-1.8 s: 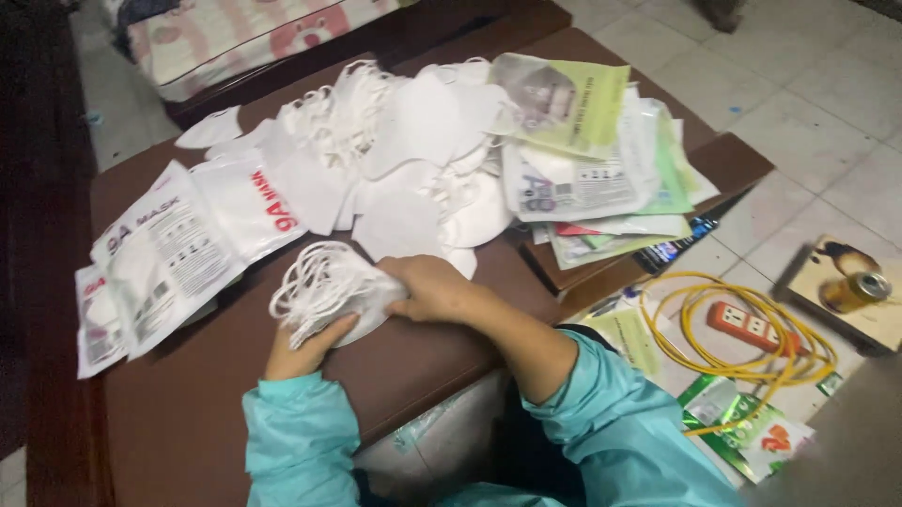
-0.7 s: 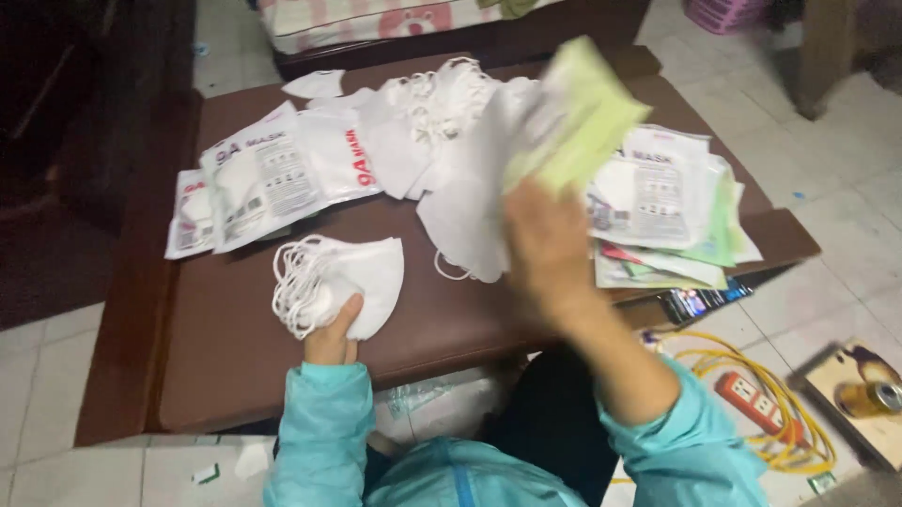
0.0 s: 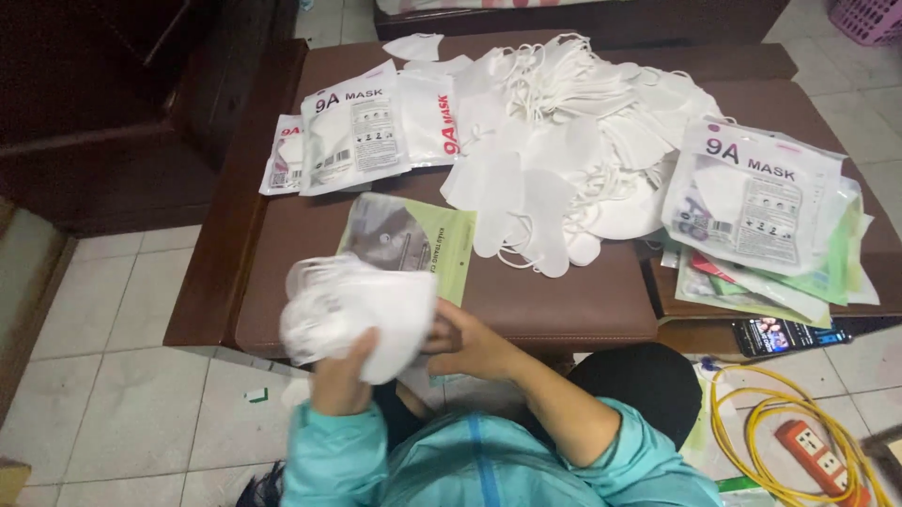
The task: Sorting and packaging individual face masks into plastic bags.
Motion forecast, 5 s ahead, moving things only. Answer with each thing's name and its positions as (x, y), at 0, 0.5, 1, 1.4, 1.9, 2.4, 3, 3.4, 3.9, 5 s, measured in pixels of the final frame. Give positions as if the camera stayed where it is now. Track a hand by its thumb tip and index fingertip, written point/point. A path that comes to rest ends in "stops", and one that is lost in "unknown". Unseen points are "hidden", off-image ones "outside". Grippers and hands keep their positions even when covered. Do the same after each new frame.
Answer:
stack of white face masks: (359, 315) (533, 252) (478, 284) (479, 282) (446, 278) (390, 283) (395, 281) hidden hidden hidden
green plastic mask bag: (409, 246) (392, 262) (400, 263) (403, 259) (404, 278) (404, 280) (405, 284) (395, 279) (230, 229) (273, 216)
left hand: (374, 332)/(357, 307) (461, 280)/(433, 255) (445, 292)/(439, 284) (437, 285)/(439, 267) (435, 283)/(441, 269) (431, 303)/(434, 286) (447, 345)/(443, 307) (410, 322)/(421, 305) (145, 234)/(148, 228) (438, 255)/(423, 237)
right hand: (428, 370)/(416, 298) (537, 263)/(541, 245) (494, 286)/(492, 271) (490, 275)/(488, 262) (450, 293)/(450, 272) (399, 296)/(397, 276) (437, 294)/(432, 272) (465, 308)/(459, 295) (490, 290)/(484, 283) (495, 223)/(504, 204)

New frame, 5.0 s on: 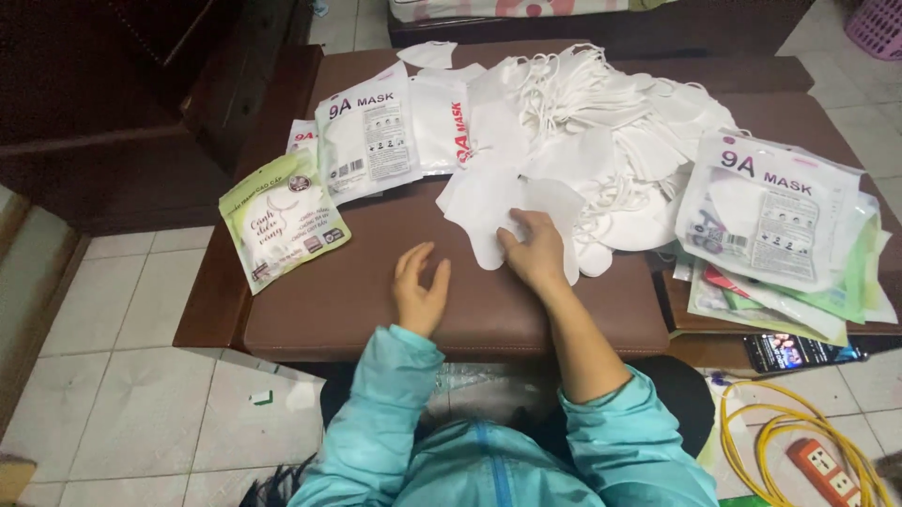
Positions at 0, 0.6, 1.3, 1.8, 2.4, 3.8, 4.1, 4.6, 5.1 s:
white face mask: (486, 215) (514, 284) (468, 270) (464, 270) (464, 270) hidden hidden hidden hidden
white face mask: (560, 218) (560, 218) (545, 225) (525, 232) (499, 241) (465, 268) hidden hidden hidden
white face mask: hidden (475, 196) (475, 196) (475, 196) (475, 196) (538, 199) (458, 270) hidden hidden
left hand: (445, 262)/(431, 243) (464, 274)/(438, 253) (450, 259)/(423, 230) (436, 259)/(411, 227) (437, 259)/(408, 228) (445, 269)/(425, 246) (419, 265)/(423, 245) (403, 267)/(433, 246) (454, 277)/(407, 230)
right hand: (503, 231)/(512, 212) (520, 285)/(530, 271) (557, 228)/(571, 217) (503, 251)/(513, 239) (502, 266)/(505, 251) (577, 200)/(600, 174) (456, 274)/(448, 252) (472, 274)/(469, 238) (496, 262)/(502, 230)

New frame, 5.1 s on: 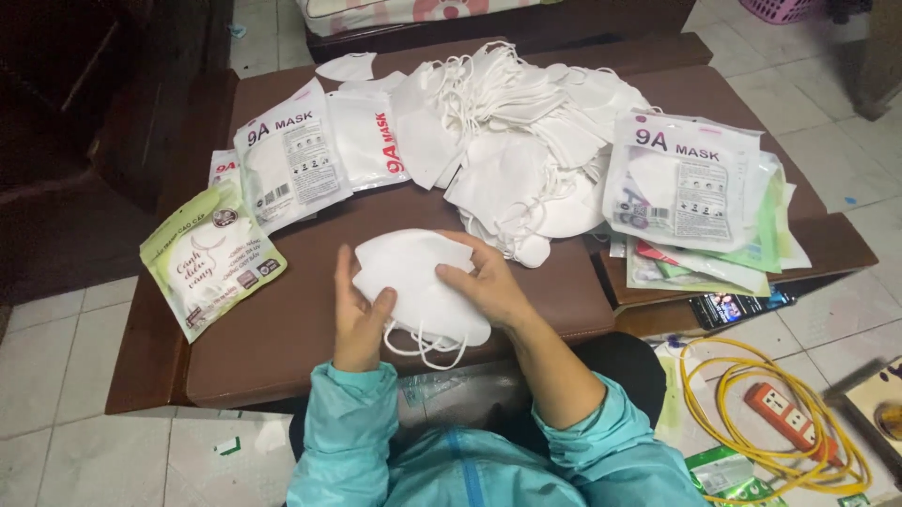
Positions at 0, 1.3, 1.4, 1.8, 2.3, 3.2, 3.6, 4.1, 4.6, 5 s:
stack of white face masks: (420, 286) (435, 303) (435, 304) (429, 305) stops
white face mask: hidden (576, 201) (574, 202) (536, 252) (492, 307) hidden hidden hidden hidden hidden
small bunch of white face masks: hidden hidden hidden hidden (483, 203) (489, 190) (487, 120) (499, 117) (495, 107) (495, 107)
left hand: (395, 291)/(342, 250) (411, 299)/(399, 271) (413, 303)/(419, 278) (406, 296)/(361, 267) (426, 302)/(421, 280) (410, 297)/(412, 277) (409, 295)/(417, 280) stops
right hand: (435, 268)/(438, 235) (580, 218)/(577, 216) (582, 211)/(580, 208) (581, 201)/(573, 196) (480, 270)/(473, 264) (492, 196)/(536, 128) (512, 119)/(520, 76) (521, 118)/(545, 79) (527, 190)/(527, 169) (529, 186)/(523, 177)

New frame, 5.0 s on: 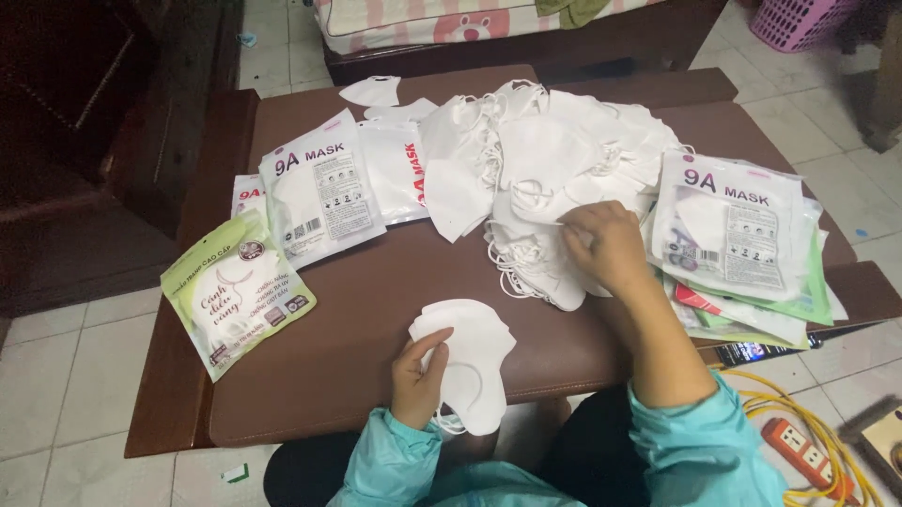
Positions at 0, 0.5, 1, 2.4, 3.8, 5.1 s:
stack of white face masks: (464, 361) (457, 346) (461, 337) (450, 315) (470, 324) (473, 334)
white face mask: (567, 232) (486, 305) (499, 309) hidden hidden hidden
white face mask: hidden hidden (606, 260) (606, 260) (589, 288) hidden
left hand: (443, 347)/(450, 332) (458, 321)/(450, 308) (451, 308)/(452, 298) (440, 311)/(437, 300) (447, 313)/(456, 305) (453, 319)/(457, 308)
right hand: (568, 233)/(561, 224) (472, 347)/(470, 336) (523, 297)/(529, 285) (486, 334)/(484, 307) (658, 266)/(654, 259) (663, 256)/(664, 253)

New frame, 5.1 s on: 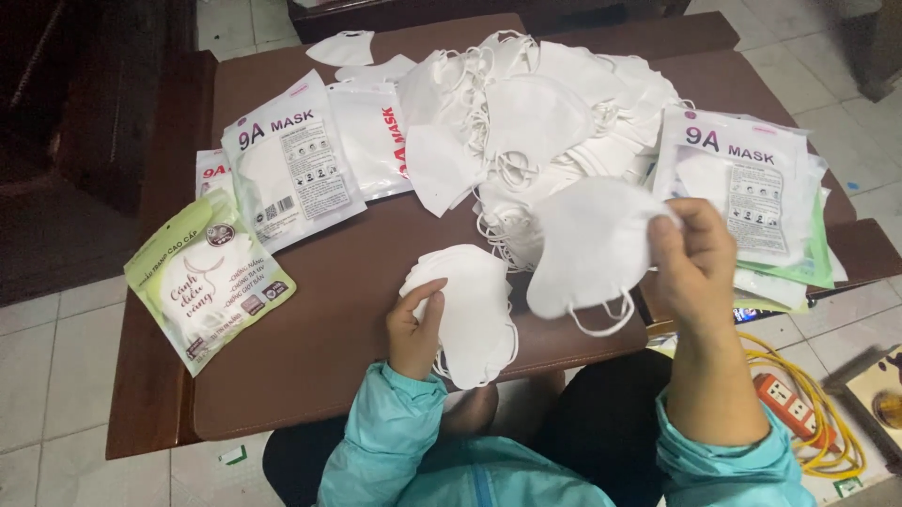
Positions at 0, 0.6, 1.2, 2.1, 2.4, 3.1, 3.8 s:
stack of white face masks: (461, 310) (455, 306) (462, 305) (462, 318) (467, 329) (465, 312) (465, 312)
white face mask: (592, 246) (453, 286) hidden hidden hidden hidden hidden
white face mask: hidden (596, 217) (599, 214) (435, 280) (452, 302) hidden hidden
left hand: (438, 295)/(443, 283) (440, 297)/(439, 283) (442, 297)/(441, 279) (434, 295)/(448, 298) (444, 302)/(446, 324) (441, 297)/(415, 265) (443, 299)/(439, 279)
right hand: (661, 221)/(661, 218) (456, 306)/(448, 258) (634, 234)/(628, 224) (427, 302)/(424, 250) (453, 276)/(453, 234) (528, 262)/(521, 241) (607, 233)/(598, 229)

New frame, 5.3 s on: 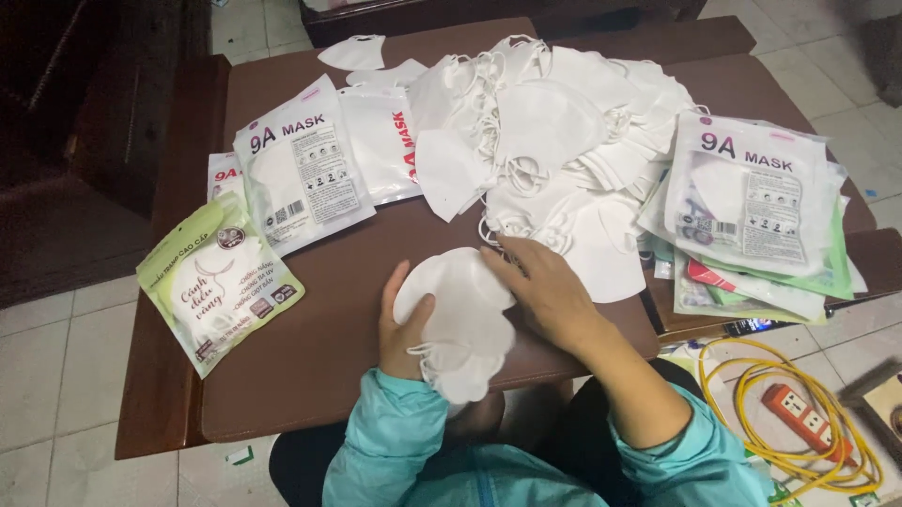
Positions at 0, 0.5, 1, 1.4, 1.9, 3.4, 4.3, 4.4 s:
stack of white face masks: (457, 318) (463, 341) (466, 336) (469, 336) (482, 345) (439, 263) stops
left hand: (438, 296)/(409, 263) (418, 329)/(418, 281) (459, 339)/(427, 279) (461, 334)/(448, 292) (474, 333)/(476, 306) (435, 262)/(452, 246) stops
right hand: (506, 292)/(484, 250) (480, 324)/(475, 305) (486, 321)/(476, 267) (485, 325)/(474, 281) (486, 331)/(474, 304) (502, 292)/(493, 263) (499, 294)/(493, 278) (497, 297)/(498, 267)

